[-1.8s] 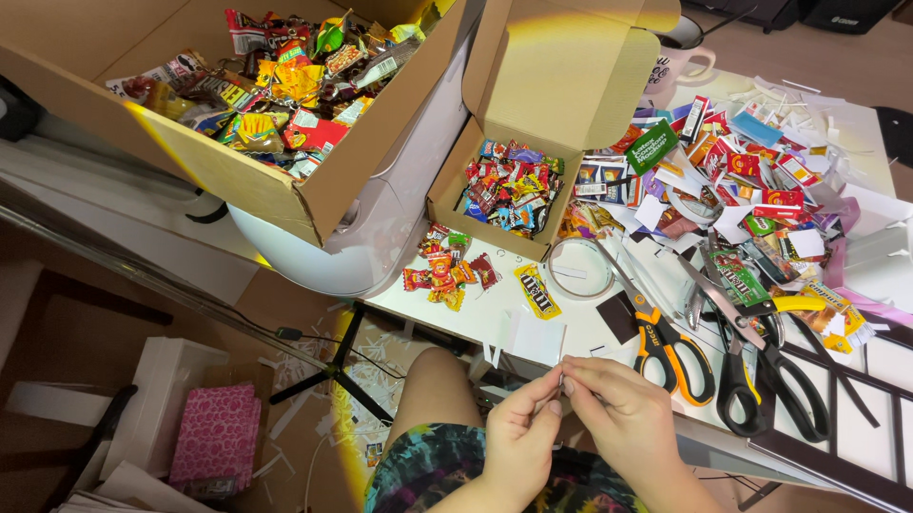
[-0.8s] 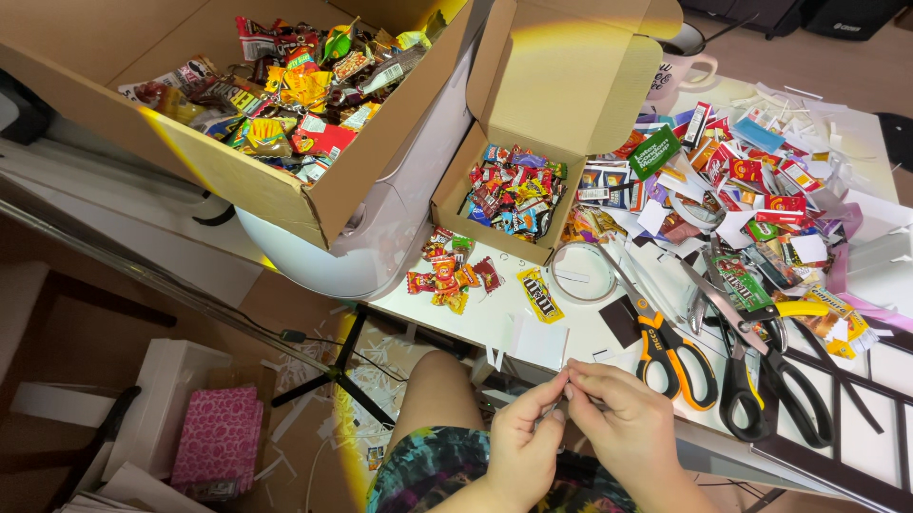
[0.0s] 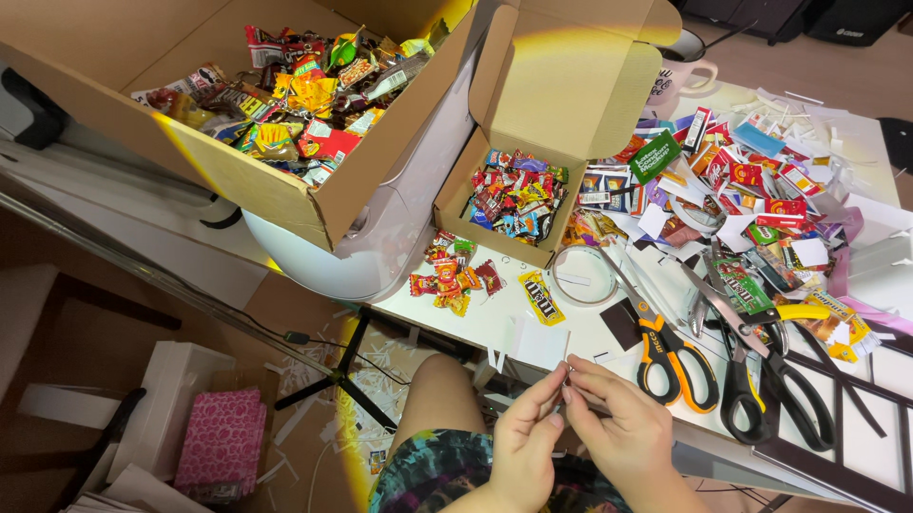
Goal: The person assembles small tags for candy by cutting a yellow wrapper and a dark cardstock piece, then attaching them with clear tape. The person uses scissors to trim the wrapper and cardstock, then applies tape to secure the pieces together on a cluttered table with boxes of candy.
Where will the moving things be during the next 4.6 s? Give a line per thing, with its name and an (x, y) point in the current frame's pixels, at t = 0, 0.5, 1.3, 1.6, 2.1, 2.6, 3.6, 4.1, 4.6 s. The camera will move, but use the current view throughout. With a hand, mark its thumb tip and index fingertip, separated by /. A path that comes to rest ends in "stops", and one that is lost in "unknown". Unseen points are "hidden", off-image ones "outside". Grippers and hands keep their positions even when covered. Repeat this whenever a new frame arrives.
small dark cardstock piece: (564, 388) (564, 385) (546, 378) (545, 384) (542, 390) stops
left hand: (560, 417)/(562, 371) (563, 396)/(559, 374) (540, 385)/(533, 364) (538, 393)/(527, 364) (533, 398)/(523, 370) (534, 398)/(522, 371) (533, 398)/(519, 370) (541, 407)/(519, 376) (530, 393)/(511, 370)
right hand: (569, 391)/(573, 376) (569, 392)/(568, 392) (585, 395)/(570, 388) (554, 395)/(560, 378) (555, 395)/(557, 395) (550, 397)/(552, 388) (560, 394)/(557, 400) (551, 392)/(549, 389) (556, 391)/(556, 389)

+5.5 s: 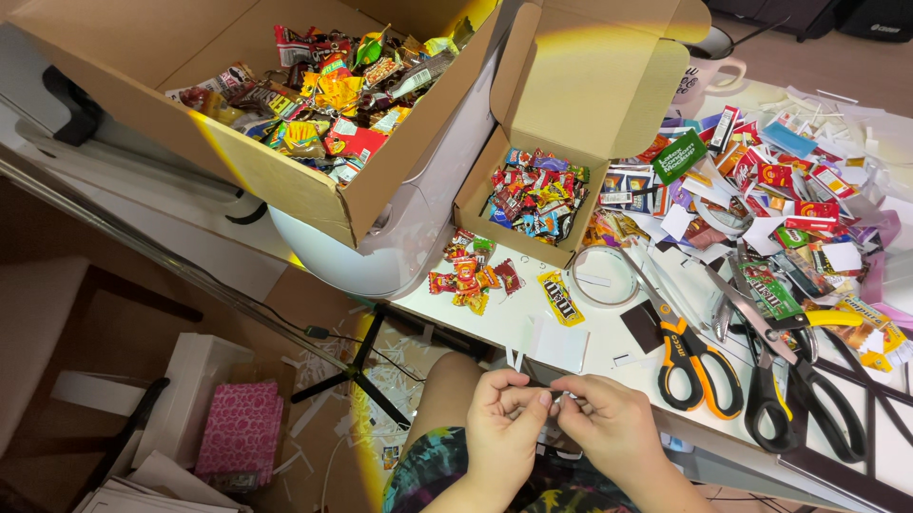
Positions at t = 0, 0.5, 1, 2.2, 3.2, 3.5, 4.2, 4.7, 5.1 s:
roll of tape: (605, 275) (605, 275) (605, 275) (605, 275) (605, 275) (605, 275) (646, 275) (613, 344) (607, 352)
left hand: (545, 397)/(526, 385) (541, 395)/(527, 392) (545, 398)/(534, 396) (532, 386)/(522, 381) (534, 391)/(525, 381) (538, 392)/(527, 383) (547, 399)/(544, 389) (564, 406)/(572, 387) (569, 412)/(573, 386)
right hand: (563, 400)/(554, 389) (589, 402)/(566, 383) (590, 386)/(576, 376) (570, 401)/(560, 388) (613, 342)/(609, 331) (610, 316)/(608, 300) (658, 294)/(674, 286) (610, 376)/(607, 361) (595, 391)/(594, 375)

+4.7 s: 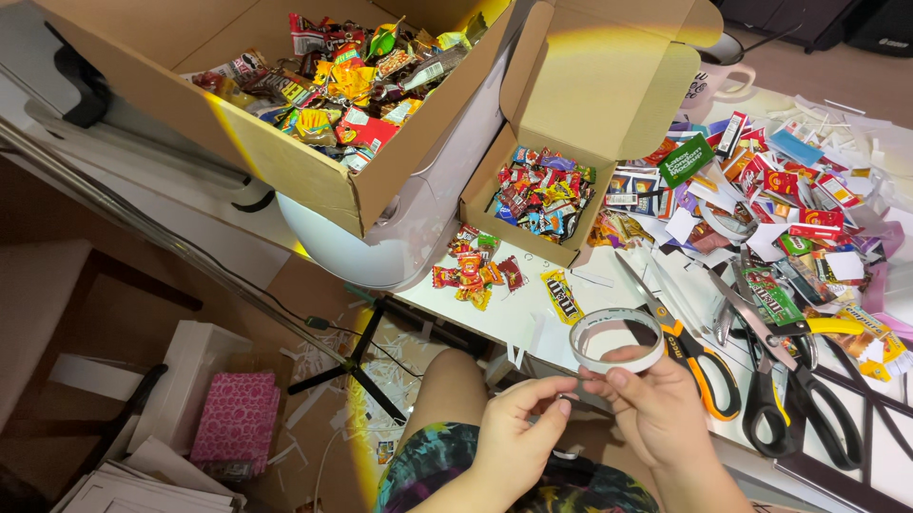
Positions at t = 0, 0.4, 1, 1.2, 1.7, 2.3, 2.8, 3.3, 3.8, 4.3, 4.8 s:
small dark cardstock piece: (568, 396) (573, 401) (576, 411) (578, 413) (558, 384) (564, 391) (564, 392) (560, 387) (565, 391) (569, 393) (566, 385)
roll of tape: (616, 342) (610, 350) (619, 361) (621, 353) (631, 356) (627, 370) (630, 373) (629, 371) (626, 366) (631, 371) (631, 372)
left hand: (567, 402)/(574, 383) (570, 408)/(576, 382) (576, 417)/(573, 377) (579, 420)/(579, 388) (551, 387)/(540, 356) (561, 400)/(551, 365) (563, 400)/(552, 367) (555, 391)/(542, 361) (559, 399)/(545, 359) (568, 405)/(553, 370) (560, 391)/(540, 362)
right hand: (612, 374)/(610, 359) (597, 388)/(597, 372) (591, 392)/(591, 373) (591, 384)/(595, 367) (587, 394)/(598, 380) (575, 400)/(591, 398) (576, 403)/(595, 401) (575, 398)/(588, 396) (580, 396)/(588, 388) stops

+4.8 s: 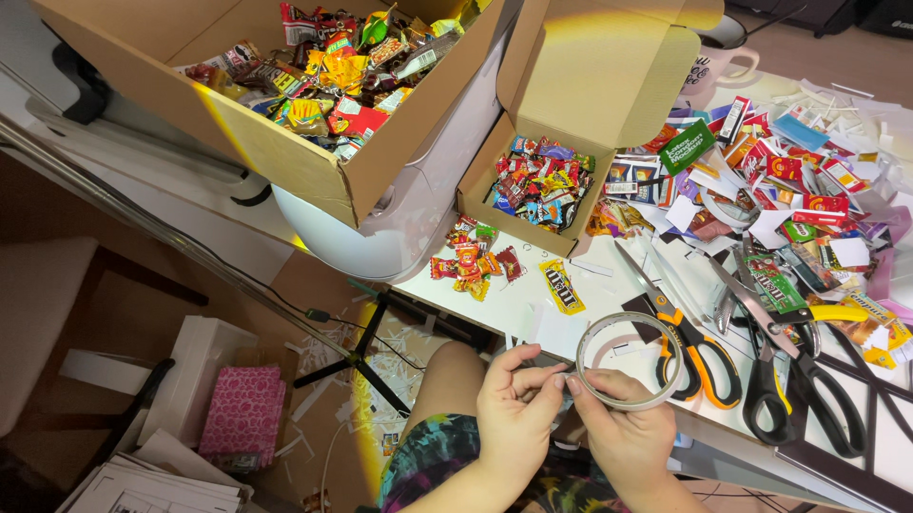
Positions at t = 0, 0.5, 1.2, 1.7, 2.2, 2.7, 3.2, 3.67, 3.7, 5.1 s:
roll of tape: (629, 361) (632, 352) (630, 354) (626, 358) (628, 350) (619, 348) (603, 350) (616, 358) (616, 356) (646, 297)
left hand: (559, 380)/(539, 352) (553, 377)/(532, 340) (562, 386)/(546, 346) (555, 377)/(539, 346) (558, 380)/(541, 350) (576, 382)/(572, 363) (575, 382)/(572, 381) (563, 369)/(571, 383) (563, 369)/(570, 381) (559, 383)/(567, 373)
right hand: (576, 386)/(585, 377) (583, 384)/(592, 378) (578, 384)/(587, 380) (572, 382)/(582, 381) (581, 376)/(588, 367) (576, 379)/(584, 368) (575, 378)/(577, 370) (576, 381)/(579, 376) (577, 381)/(578, 377) (580, 393)/(573, 394)

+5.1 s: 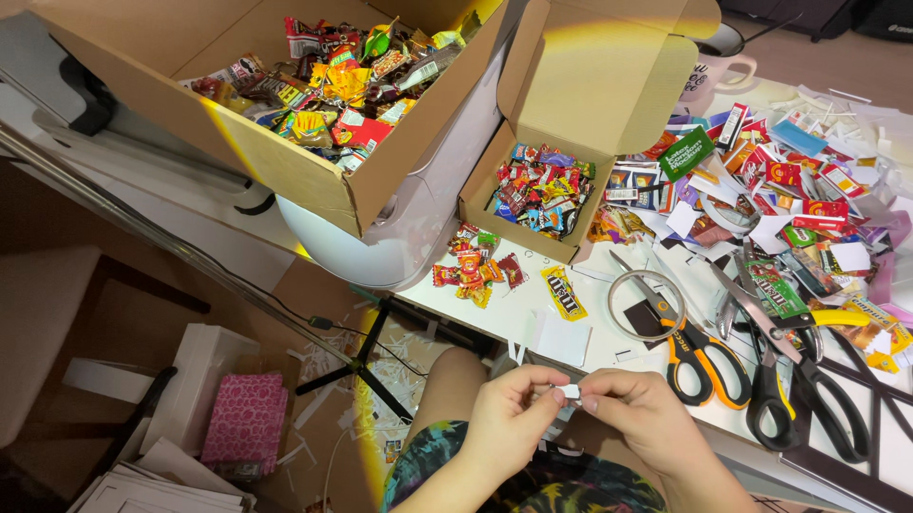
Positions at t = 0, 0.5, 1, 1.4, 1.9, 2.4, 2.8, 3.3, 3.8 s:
small dark cardstock piece: (568, 392) (573, 403) (573, 410) (573, 408) (574, 410) (566, 401) (568, 407) (561, 404) (546, 393)
left hand: (560, 392)/(568, 382) (569, 404)/(577, 385) (570, 414)/(581, 387) (572, 415)/(581, 383) (572, 413)/(579, 382) (568, 415)/(563, 375) (562, 408)/(562, 402) (563, 410)/(557, 402) (528, 380)/(532, 392)
right hand: (582, 401)/(575, 403) (580, 409)/(572, 411) (580, 416)/(574, 419) (576, 416)/(572, 421) (579, 415)/(570, 414) (581, 413)/(576, 421) (581, 417)/(571, 420) stops

